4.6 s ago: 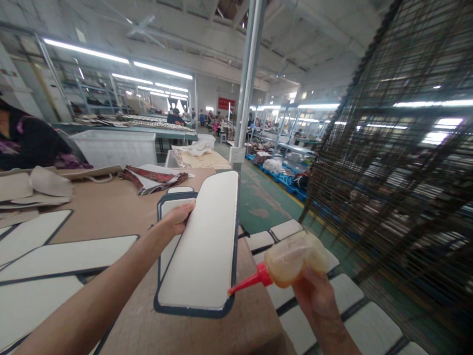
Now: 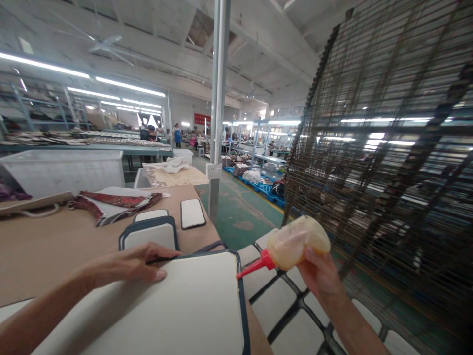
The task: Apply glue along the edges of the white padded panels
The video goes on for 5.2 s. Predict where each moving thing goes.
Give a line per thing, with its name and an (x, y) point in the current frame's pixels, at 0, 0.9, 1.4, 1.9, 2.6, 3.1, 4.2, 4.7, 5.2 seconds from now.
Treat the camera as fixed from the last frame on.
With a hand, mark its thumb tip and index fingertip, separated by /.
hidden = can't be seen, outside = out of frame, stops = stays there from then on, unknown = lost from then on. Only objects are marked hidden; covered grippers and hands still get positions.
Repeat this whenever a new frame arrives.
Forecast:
glue squeeze bottle with red nozzle: (292, 246) (296, 261) (297, 265) (300, 267) (300, 263) (297, 262) (283, 270) (280, 275) (274, 284)
white padded panel with dark border: (159, 311) (145, 321) (142, 319) (153, 307) (176, 289) (191, 284) (186, 292) (188, 289) (189, 286)
left hand: (170, 276)/(194, 265) (162, 276)/(186, 266) (160, 274)/(181, 271) (162, 268)/(182, 264) (175, 266)/(193, 257) (184, 264)/(197, 253) (190, 257)/(200, 248) (193, 251)/(200, 248) (196, 244)/(201, 246)
right hand: (305, 246)/(303, 228) (312, 262)/(295, 229) (312, 268)/(296, 238) (314, 272)/(306, 245) (311, 264)/(319, 247) (308, 262)/(315, 249) (294, 271)/(299, 254) (291, 276)/(296, 256) (286, 284)/(291, 258)

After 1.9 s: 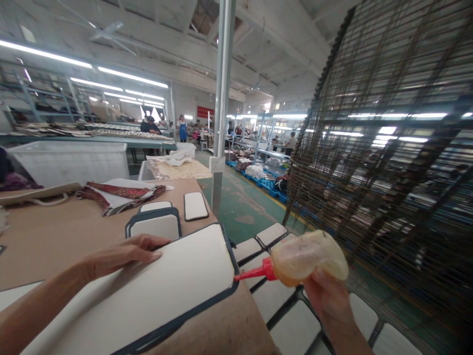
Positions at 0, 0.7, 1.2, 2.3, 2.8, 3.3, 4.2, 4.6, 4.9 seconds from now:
glue squeeze bottle with red nozzle: (302, 259) (302, 256) (299, 254) (285, 262) (282, 267) (275, 275) (272, 285) (256, 315) (283, 263)
white padded panel with dark border: (159, 291) (180, 276) (195, 272) (190, 279) (192, 276) (193, 274) (193, 271) (190, 262) (192, 269)
left hand: (167, 256)/(186, 253) (179, 255)/(196, 247) (188, 253)/(201, 243) (193, 247)/(204, 239) (197, 241)/(204, 239) (200, 234)/(205, 237) (198, 231)/(201, 234) (194, 226)/(192, 231) (196, 226)/(194, 231)
right hand: (316, 264)/(309, 239) (313, 257)/(321, 241) (310, 255)/(317, 243) (296, 263)/(301, 247) (293, 267)/(298, 249) (288, 275)/(293, 251) (281, 288)/(288, 262) (275, 304)/(276, 279) (293, 260)/(298, 239)

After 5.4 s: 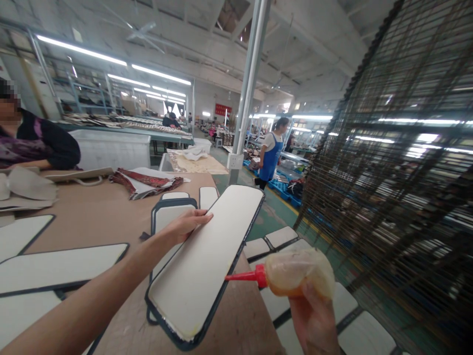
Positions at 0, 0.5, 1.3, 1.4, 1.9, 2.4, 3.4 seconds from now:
glue squeeze bottle with red nozzle: (293, 273) (293, 271) (292, 230) (296, 231) (299, 257) (307, 260) (381, 293)
white padded panel with dark border: (213, 254) (213, 254) (226, 250) (230, 248) (236, 242) (249, 244) hidden
left hand: (219, 217)/(218, 220) (219, 217)/(218, 221) (227, 228)/(228, 223) (228, 230)/(233, 221) (234, 231)/(240, 216) (244, 232)/(250, 220) unknown
right hand: (307, 276)/(310, 255) (306, 272)/(311, 251) (299, 230)/(307, 223) (304, 232)/(310, 225) (309, 259)/(313, 246) (318, 264)/(326, 253) (378, 306)/(394, 298)

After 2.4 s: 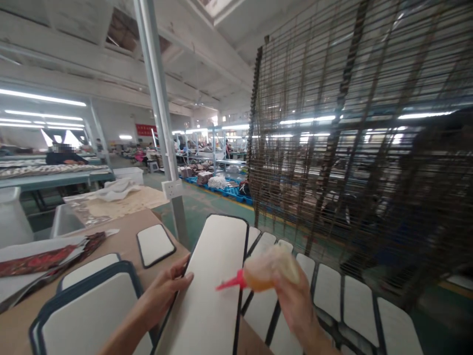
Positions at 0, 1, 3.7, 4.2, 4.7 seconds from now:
glue squeeze bottle with red nozzle: (266, 270) (319, 264) hidden hidden (275, 261)
white padded panel with dark border: (90, 320) (90, 320) (90, 320) outside (151, 340)
right hand: (274, 271)/(278, 253) (321, 278)/(327, 261) unknown

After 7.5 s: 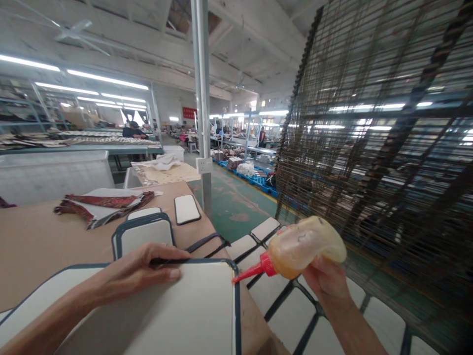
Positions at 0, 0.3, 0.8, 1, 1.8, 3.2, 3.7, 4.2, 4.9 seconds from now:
glue squeeze bottle with red nozzle: (299, 248) (300, 252) (300, 263) (301, 264) (303, 265) (275, 250) (268, 253) (263, 261) (267, 272)
white padded panel with dark border: (163, 316) (163, 314) (156, 320) (153, 318) (157, 301) (189, 283) (183, 291) (176, 299) (176, 297)
left hand: (187, 272)/(199, 264) (188, 267)/(196, 262) (186, 260)/(195, 262) (184, 260)/(192, 260) (179, 249)/(187, 248) (186, 248)/(190, 249) unknown
right hand: (314, 253)/(302, 219) (314, 258)/(300, 225) (314, 267)/(296, 228) unknown

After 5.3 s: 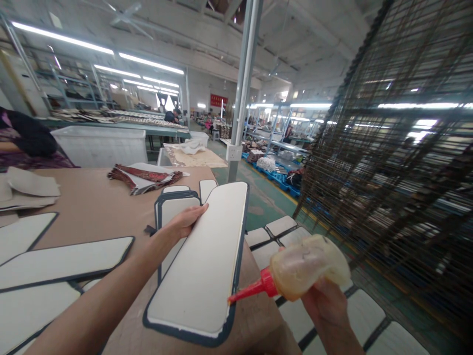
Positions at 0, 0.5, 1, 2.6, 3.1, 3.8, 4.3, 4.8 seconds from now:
glue squeeze bottle with red nozzle: (303, 268) (310, 268) (320, 275) (276, 242) (267, 262) (328, 235) (324, 237) (328, 245)
white padded panel with dark border: (205, 258) (206, 243) (213, 232) (239, 218) (222, 237) (198, 255) (190, 258) (187, 259)
left hand: (213, 207)/(213, 213) (205, 199)/(206, 204) (199, 199)/(202, 200) (224, 254)/(223, 247) (235, 212)/(235, 200) (209, 221)/(216, 217) (201, 227)/(212, 217) (205, 225)/(214, 220)
right hand: (318, 271)/(305, 240) (324, 273)/(323, 240) (331, 281)/(336, 261) (289, 244)/(281, 240) (285, 257)/(273, 250) (347, 236)/(338, 221) (338, 239)/(331, 215) (345, 248)/(331, 218)

